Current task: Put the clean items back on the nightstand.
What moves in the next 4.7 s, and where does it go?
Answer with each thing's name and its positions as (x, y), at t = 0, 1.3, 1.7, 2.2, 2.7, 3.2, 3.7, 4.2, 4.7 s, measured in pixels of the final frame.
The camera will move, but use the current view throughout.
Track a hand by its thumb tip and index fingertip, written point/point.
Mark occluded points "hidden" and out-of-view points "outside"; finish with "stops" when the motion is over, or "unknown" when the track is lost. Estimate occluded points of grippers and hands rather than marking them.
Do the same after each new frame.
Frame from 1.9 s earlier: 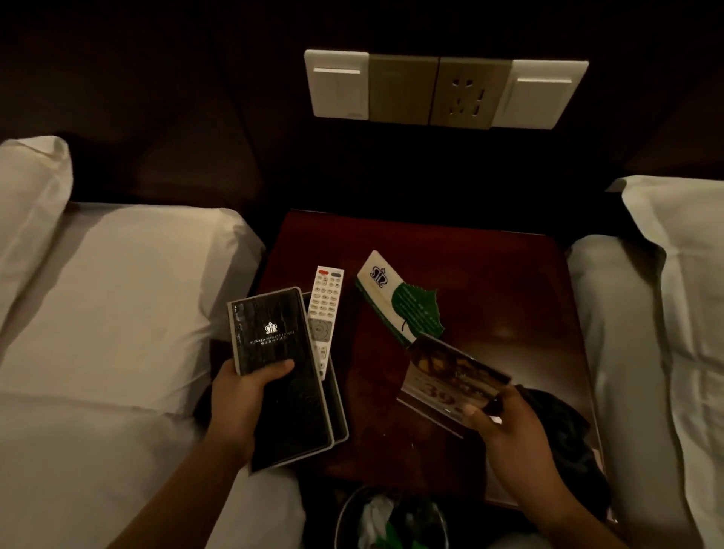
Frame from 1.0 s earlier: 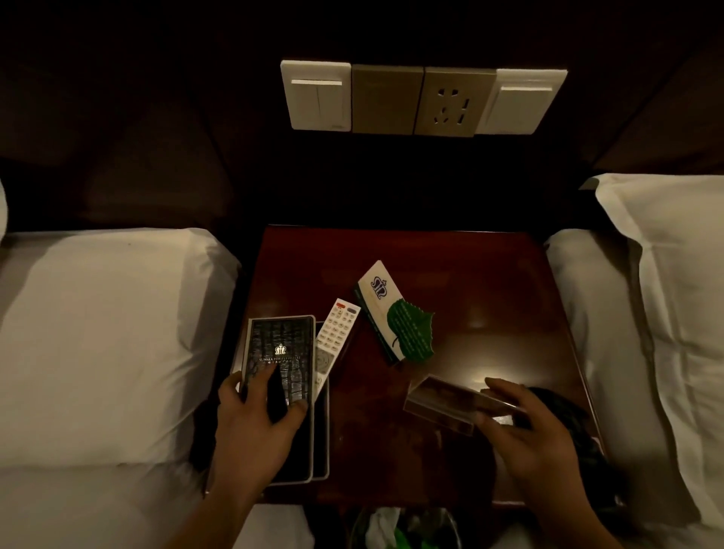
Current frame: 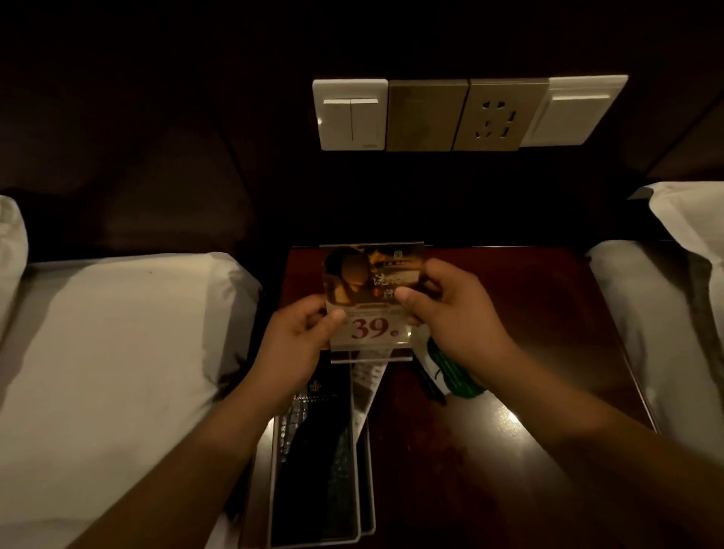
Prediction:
acrylic sign with 39 price: (372, 301) (321, 250) (321, 247) (321, 247) (321, 247) (321, 247) (320, 248) (322, 243) (320, 249)
white sign with green leaf: (445, 368) (429, 332) (434, 325) (411, 265) (415, 262) (412, 259) stops
left hand: (338, 312)/(355, 315) (301, 268)/(309, 255) (307, 301)/(312, 282) (314, 374)/(322, 351) (377, 299)/(365, 251) (386, 298)/(367, 263) (292, 263)/(267, 242) (296, 254)/(306, 249) (293, 258)/(302, 252)
right hand: (399, 289)/(394, 282) (450, 357)/(445, 337) (467, 338)/(454, 320) (443, 251)/(430, 239) (465, 287)/(485, 262) (443, 287)/(446, 256) (436, 273)/(445, 248) (442, 265)/(447, 254) (446, 262)/(450, 251)

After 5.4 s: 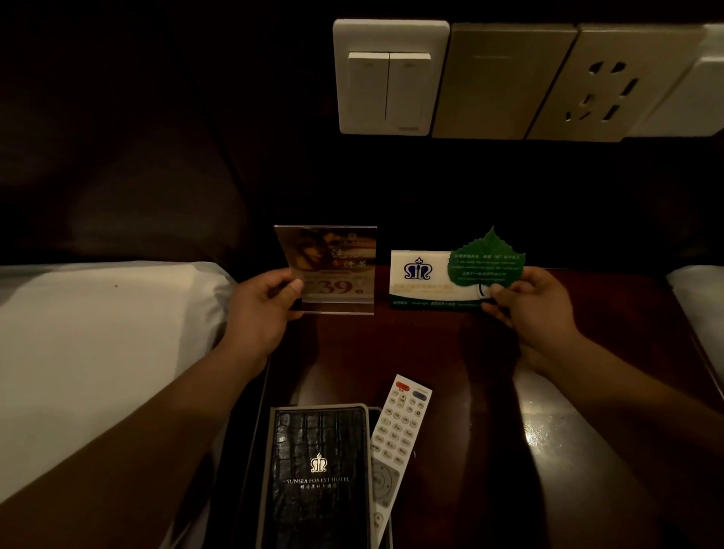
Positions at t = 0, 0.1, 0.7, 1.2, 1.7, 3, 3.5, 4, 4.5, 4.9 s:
black leather remote holder: (318, 501) (318, 501) (318, 501) outside outside outside outside outside outside outside
white remote control: (391, 457) (391, 457) (391, 457) (390, 457) (411, 499) (392, 523) (392, 532) (395, 525) (406, 540) (395, 496)
left hand: (294, 282)/(304, 272) (295, 284)/(303, 272) (279, 329)/(281, 300) outside/(249, 453) outside/(331, 500) outside/(313, 518) outside/(315, 518) outside/(330, 511) outside/(342, 513) outside/(352, 515)
right hand: (494, 286)/(497, 272) (493, 287)/(497, 273) (498, 307)/(504, 285) (412, 411)/(428, 371) (431, 413)/(426, 393) (397, 411)/(389, 411) (399, 412)/(393, 417) (401, 413)/(395, 389) (448, 442)/(431, 420) (415, 508)/(395, 475)

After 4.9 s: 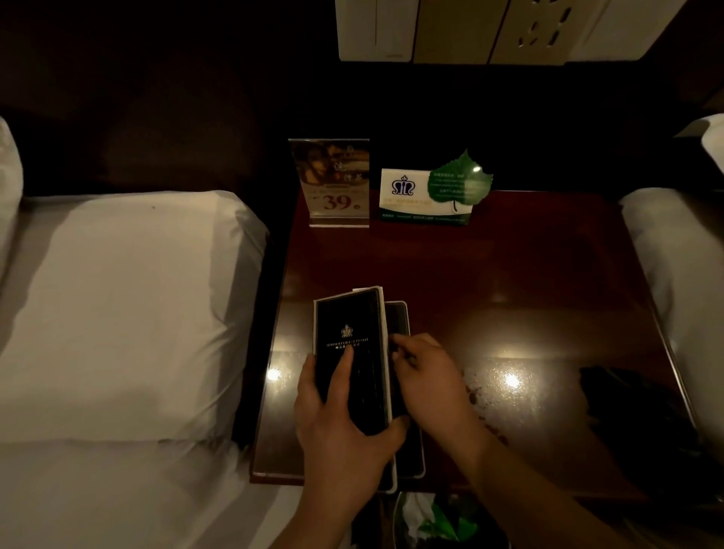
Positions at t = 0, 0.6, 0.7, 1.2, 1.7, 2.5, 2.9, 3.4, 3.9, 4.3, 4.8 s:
black leather remote holder: (356, 385) (366, 390) (366, 391) (368, 389) (368, 390) (368, 393) (366, 394) (368, 395) (373, 394) (346, 387) (345, 390)
white remote control: (381, 329) (372, 298) (372, 297) (374, 297) (374, 296) (373, 298) (370, 300) (371, 299) (378, 299) (346, 292) (345, 294)
left hand: (408, 420)/(351, 342) (363, 401)/(321, 352) (368, 401)/(322, 351) (367, 417)/(329, 357) (354, 406)/(323, 353) (436, 419)/(355, 335) (428, 421)/(368, 338) (341, 396)/(324, 351) (351, 409)/(327, 352) (331, 402)/(300, 351) (338, 413)/(295, 351)
right hand: (397, 350)/(383, 332) (421, 392)/(412, 376) (409, 391)/(404, 371) (394, 396)/(416, 366) (408, 389)/(405, 364) (394, 281)/(389, 286) (390, 294)/(385, 289) (397, 393)/(397, 368) (396, 389)/(397, 381) (364, 378)/(369, 377) (375, 379)/(378, 354)

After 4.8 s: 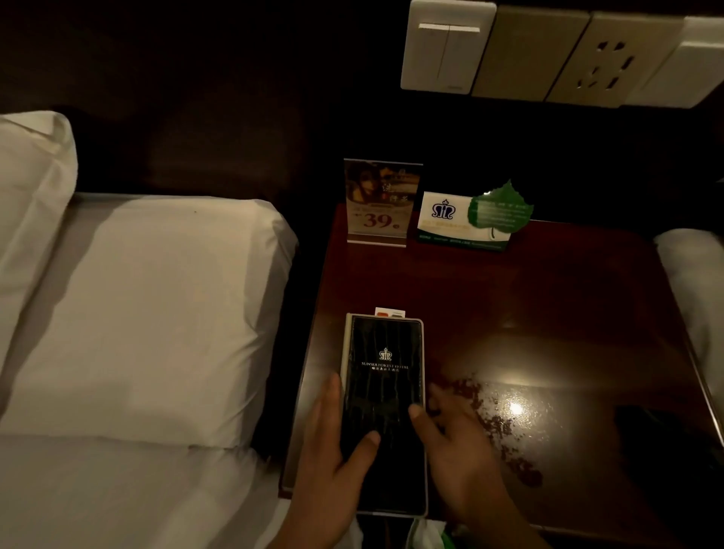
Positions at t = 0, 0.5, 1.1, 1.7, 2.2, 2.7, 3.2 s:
left hand: (375, 433)/(334, 367) (425, 530)/(377, 392) (424, 531)/(376, 394) (425, 534)/(373, 392) (362, 433)/(345, 380) (348, 420)/(345, 377) (347, 405)/(334, 366)
right hand: (413, 401)/(415, 376) (403, 306)/(403, 301) (394, 321)/(398, 293) (422, 425)/(422, 392) (423, 432)/(423, 399) (418, 432)/(422, 395) (427, 423)/(436, 381)

